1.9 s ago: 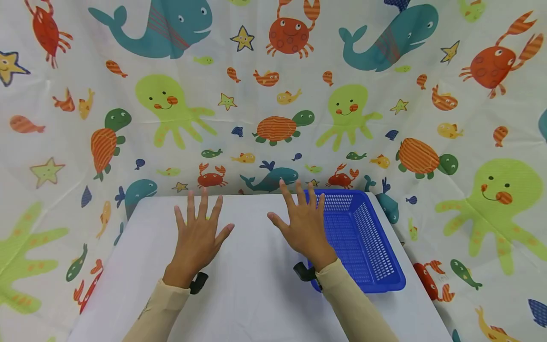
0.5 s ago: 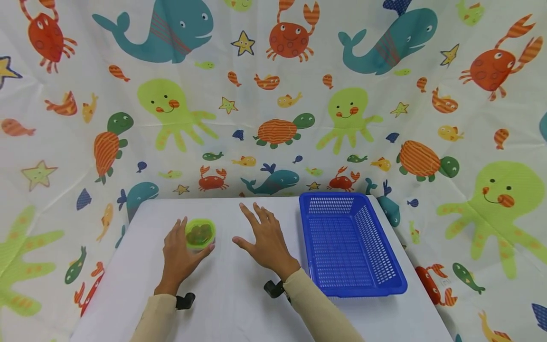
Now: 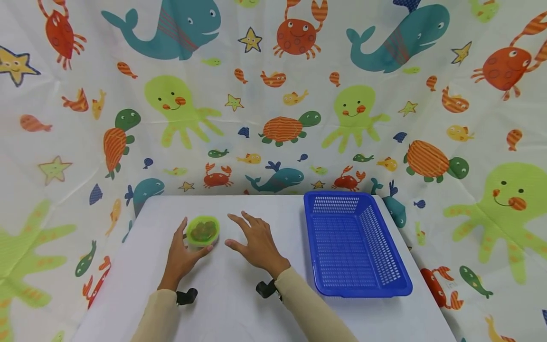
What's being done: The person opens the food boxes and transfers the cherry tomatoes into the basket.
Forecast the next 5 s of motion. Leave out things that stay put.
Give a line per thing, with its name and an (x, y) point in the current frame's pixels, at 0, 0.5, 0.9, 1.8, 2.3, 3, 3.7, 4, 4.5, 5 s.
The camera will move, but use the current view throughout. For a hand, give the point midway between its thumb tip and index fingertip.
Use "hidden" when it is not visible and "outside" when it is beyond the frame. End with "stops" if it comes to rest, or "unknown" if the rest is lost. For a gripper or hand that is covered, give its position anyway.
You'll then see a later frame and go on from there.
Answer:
green plastic lid: (203, 229) (203, 229) (202, 228) (202, 230) (203, 230) (203, 231) (207, 229) (211, 228) (226, 223) (238, 226)
right hand: (220, 229) (207, 239) (200, 242) (198, 246) (201, 245) (199, 247) (203, 245) (208, 243) (224, 238) (236, 239)

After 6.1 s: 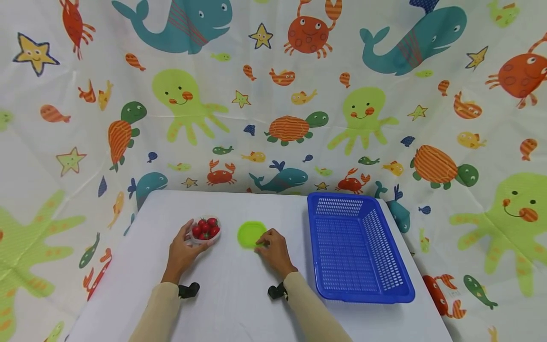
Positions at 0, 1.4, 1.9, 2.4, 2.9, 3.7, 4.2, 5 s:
right hand: (250, 248) (213, 232) (203, 231) (200, 230) (194, 232) stops

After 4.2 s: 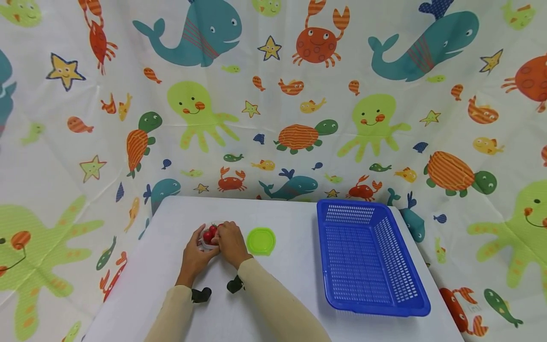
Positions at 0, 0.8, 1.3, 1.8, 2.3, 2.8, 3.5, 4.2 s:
red cherry tomato: hidden hidden hidden (214, 232) (216, 229) (224, 225) (237, 218) (255, 208)
right hand: (208, 239) (206, 241) (205, 240) (206, 238) (208, 231) (216, 222) (233, 211) (252, 204)

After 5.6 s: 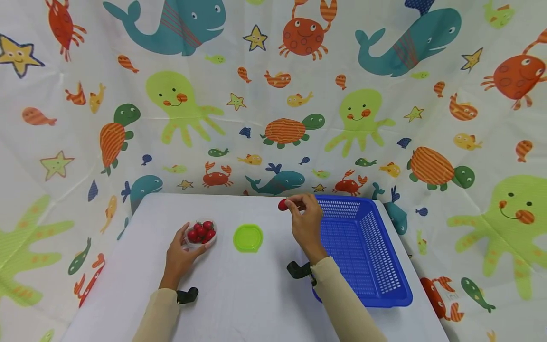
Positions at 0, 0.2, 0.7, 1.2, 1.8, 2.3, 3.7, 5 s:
red cherry tomato: (283, 205) (288, 205) (297, 206) (306, 210) (316, 216) (324, 220) (326, 231) (324, 235)
right hand: (283, 199) (287, 200) (297, 202) (307, 206) (318, 211) (327, 215) (328, 227) (329, 227)

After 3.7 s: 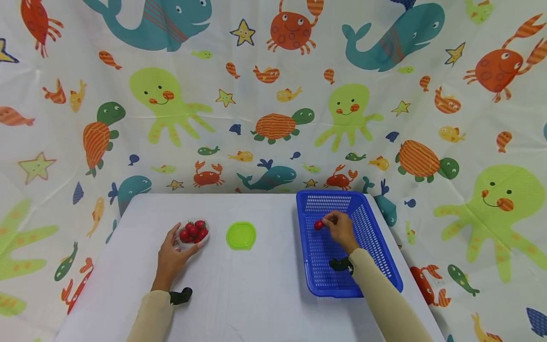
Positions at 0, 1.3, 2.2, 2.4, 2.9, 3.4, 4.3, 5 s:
right hand: (320, 221) (321, 221) (306, 207) (300, 205) (285, 204) (272, 204) (255, 204) (243, 207)

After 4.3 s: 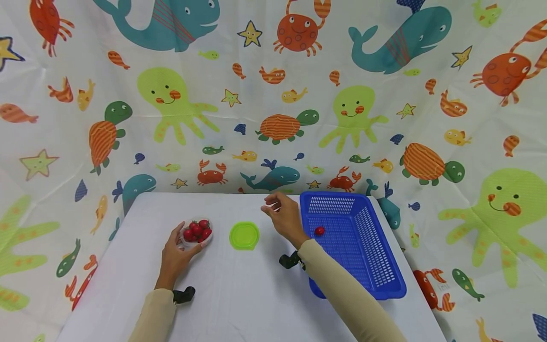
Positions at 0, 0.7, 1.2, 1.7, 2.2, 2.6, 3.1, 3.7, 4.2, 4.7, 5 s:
right hand: (258, 204) (246, 207) (241, 209) (234, 211) (225, 214) (217, 217) (211, 220) (203, 222) (199, 226) (194, 229) (192, 229)

